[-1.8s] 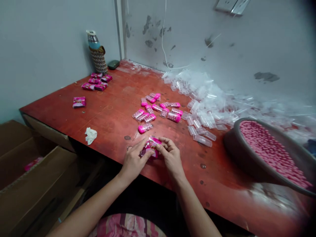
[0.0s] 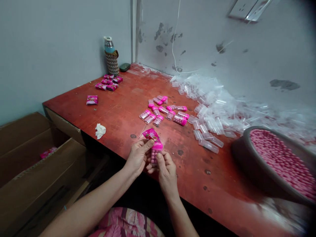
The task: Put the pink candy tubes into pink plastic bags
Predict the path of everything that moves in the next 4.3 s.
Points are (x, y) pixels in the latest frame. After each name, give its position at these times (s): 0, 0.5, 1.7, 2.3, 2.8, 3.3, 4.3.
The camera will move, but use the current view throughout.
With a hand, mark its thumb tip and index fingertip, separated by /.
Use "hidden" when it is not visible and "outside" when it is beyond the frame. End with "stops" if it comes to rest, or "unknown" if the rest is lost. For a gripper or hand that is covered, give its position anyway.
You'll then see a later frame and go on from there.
pink printed plastic bag: (151, 136) (158, 138) hidden hidden hidden hidden hidden
pink printed plastic bag: (153, 149) (153, 149) (153, 149) (159, 148) (150, 148) (137, 137) (155, 134)
pink-capped candy tube: (158, 120) (158, 120) (158, 120) (158, 120) (158, 120) (158, 127) (159, 149)
left hand: (154, 141)/(152, 144) (162, 146)/(159, 153) (139, 146)/(139, 135) (154, 150)/(158, 143) (150, 147)/(151, 150) (136, 135)/(137, 136) (158, 140)/(158, 145)
right hand: (158, 154)/(154, 155) (163, 155)/(159, 157) (174, 151)/(172, 153) (163, 147)/(166, 141) (159, 128)/(159, 131) unknown

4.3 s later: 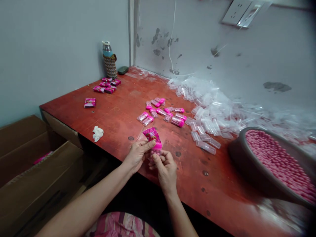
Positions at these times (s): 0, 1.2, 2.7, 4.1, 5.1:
pink printed plastic bag: (152, 136) (145, 142) hidden hidden hidden
pink-capped candy tube: (156, 151) (148, 151) hidden hidden hidden
pink printed plastic bag: hidden hidden (155, 149) (132, 140) (138, 134)
pink-capped candy tube: (148, 120) (148, 120) (148, 120) (148, 120) (145, 149)
left hand: (155, 142)/(155, 147) (151, 151)/(152, 154) (153, 146)/(156, 148) (131, 139)/(132, 144) (137, 133)/(138, 138)
right hand: (155, 155)/(157, 154) (151, 154)/(153, 151) (160, 146)/(164, 140) (148, 128)/(153, 128) (143, 151)/(143, 152)

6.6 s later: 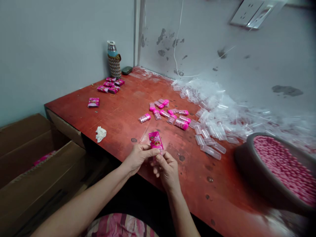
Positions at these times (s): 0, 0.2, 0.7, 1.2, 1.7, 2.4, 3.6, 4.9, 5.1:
pink printed plastic bag: (155, 141) (150, 139) (98, 126) hidden hidden hidden hidden hidden hidden
pink-capped candy tube: (157, 153) (153, 152) (103, 129) hidden hidden hidden hidden hidden hidden
pink printed plastic bag: (153, 152) (153, 152) (153, 152) (158, 156) (159, 156) (147, 144) (144, 139) (157, 139) (157, 139)
pink-capped candy tube: (144, 118) (144, 118) (144, 118) (144, 118) (144, 118) (144, 118) (152, 153) (159, 157) (158, 157)
left hand: (159, 150)/(159, 153) (154, 147)/(155, 151) (103, 135)/(111, 134) (157, 159)/(159, 152) (156, 156)/(158, 149) (148, 145)/(151, 149) (147, 139)/(146, 142) (160, 146)/(160, 152) (160, 146)/(161, 150)
right hand: (156, 155)/(156, 158) (156, 157)/(156, 153) (161, 154)/(162, 152) (176, 156)/(175, 159) (170, 158)/(168, 158) (153, 136)/(154, 136) (152, 156)/(160, 144) (160, 157)/(168, 143) (160, 158)/(168, 142)

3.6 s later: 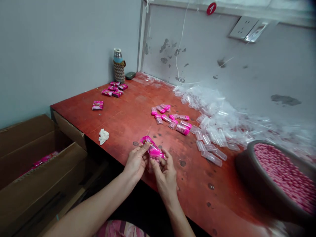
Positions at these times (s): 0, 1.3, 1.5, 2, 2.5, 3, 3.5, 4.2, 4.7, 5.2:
pink printed plastic bag: (148, 143) (159, 143) (159, 143) (161, 144) (160, 147) (161, 150) (155, 139) (153, 141) (155, 144) (155, 148)
pink-capped candy tube: (155, 157) (161, 161) (161, 161) (162, 160) (161, 162) (157, 168) (157, 156) (156, 158) (157, 158) (158, 163)
left hand: (149, 143)/(149, 145) (163, 150)/(162, 156) (163, 151)/(163, 154) (163, 152)/(164, 158) (162, 156)/(162, 160) (162, 157)/(162, 161) (157, 147)/(158, 152) (158, 147)/(161, 152) (161, 154)/(163, 159) (160, 153)/(163, 158)
right hand: (155, 160)/(162, 148) (162, 161)/(170, 147) (162, 162)/(170, 147) (163, 161)/(171, 148) (165, 161)/(170, 149) (171, 148)/(171, 146) (157, 164)/(159, 161) (157, 163)/(158, 163) (157, 164)/(159, 166) (156, 169)/(158, 171)

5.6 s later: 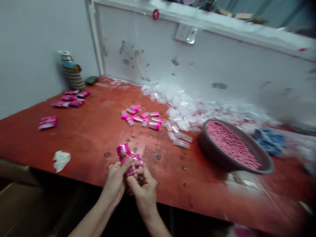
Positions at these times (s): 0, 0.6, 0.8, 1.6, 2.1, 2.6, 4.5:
pink printed plastic bag: (124, 153) (128, 157) (138, 163) hidden hidden hidden hidden
pink-capped candy tube: (131, 169) (135, 171) (139, 175) hidden hidden hidden hidden
pink printed plastic bag: (138, 159) (138, 159) (137, 160) (134, 163) (138, 158) (134, 159) (113, 149)
left hand: (133, 159)/(135, 162) (136, 165)/(137, 166) (140, 170)/(140, 175) (133, 170)/(132, 157) (136, 165)/(140, 157) (136, 160)/(138, 163) (118, 151)/(116, 153)
right hand: (129, 176)/(132, 177) (134, 179)/(138, 174) (139, 178)/(145, 175) (151, 159)/(152, 160) (144, 158)/(146, 155) (142, 148)/(143, 146) (140, 134)/(140, 132)

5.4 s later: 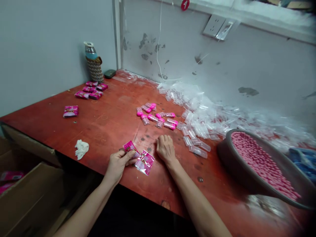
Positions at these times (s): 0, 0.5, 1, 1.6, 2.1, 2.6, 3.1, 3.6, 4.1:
pink printed plastic bag: (130, 149) (149, 164) (141, 165) (138, 152) (142, 150) (146, 150) (151, 152) (152, 154) (148, 159)
pink-capped candy tube: (161, 123) (161, 123) (166, 151) (150, 170) (149, 165) (147, 167) (150, 170) (152, 166) (149, 170)
left hand: (134, 151)/(134, 152) (154, 170)/(156, 170) (142, 166)/(140, 170) (136, 152)/(137, 153) (143, 153)/(143, 156) (145, 151)/(146, 157) (155, 161)/(154, 168) (155, 163)/(156, 169) (153, 164)/(153, 171)
right hand: (158, 140)/(159, 142) (152, 158)/(151, 148) (167, 152)/(168, 152) (151, 178)/(152, 178) (151, 171)/(152, 173) (149, 173)/(150, 173) (154, 174)/(153, 175) (155, 174)/(155, 174) (153, 178)/(153, 176)

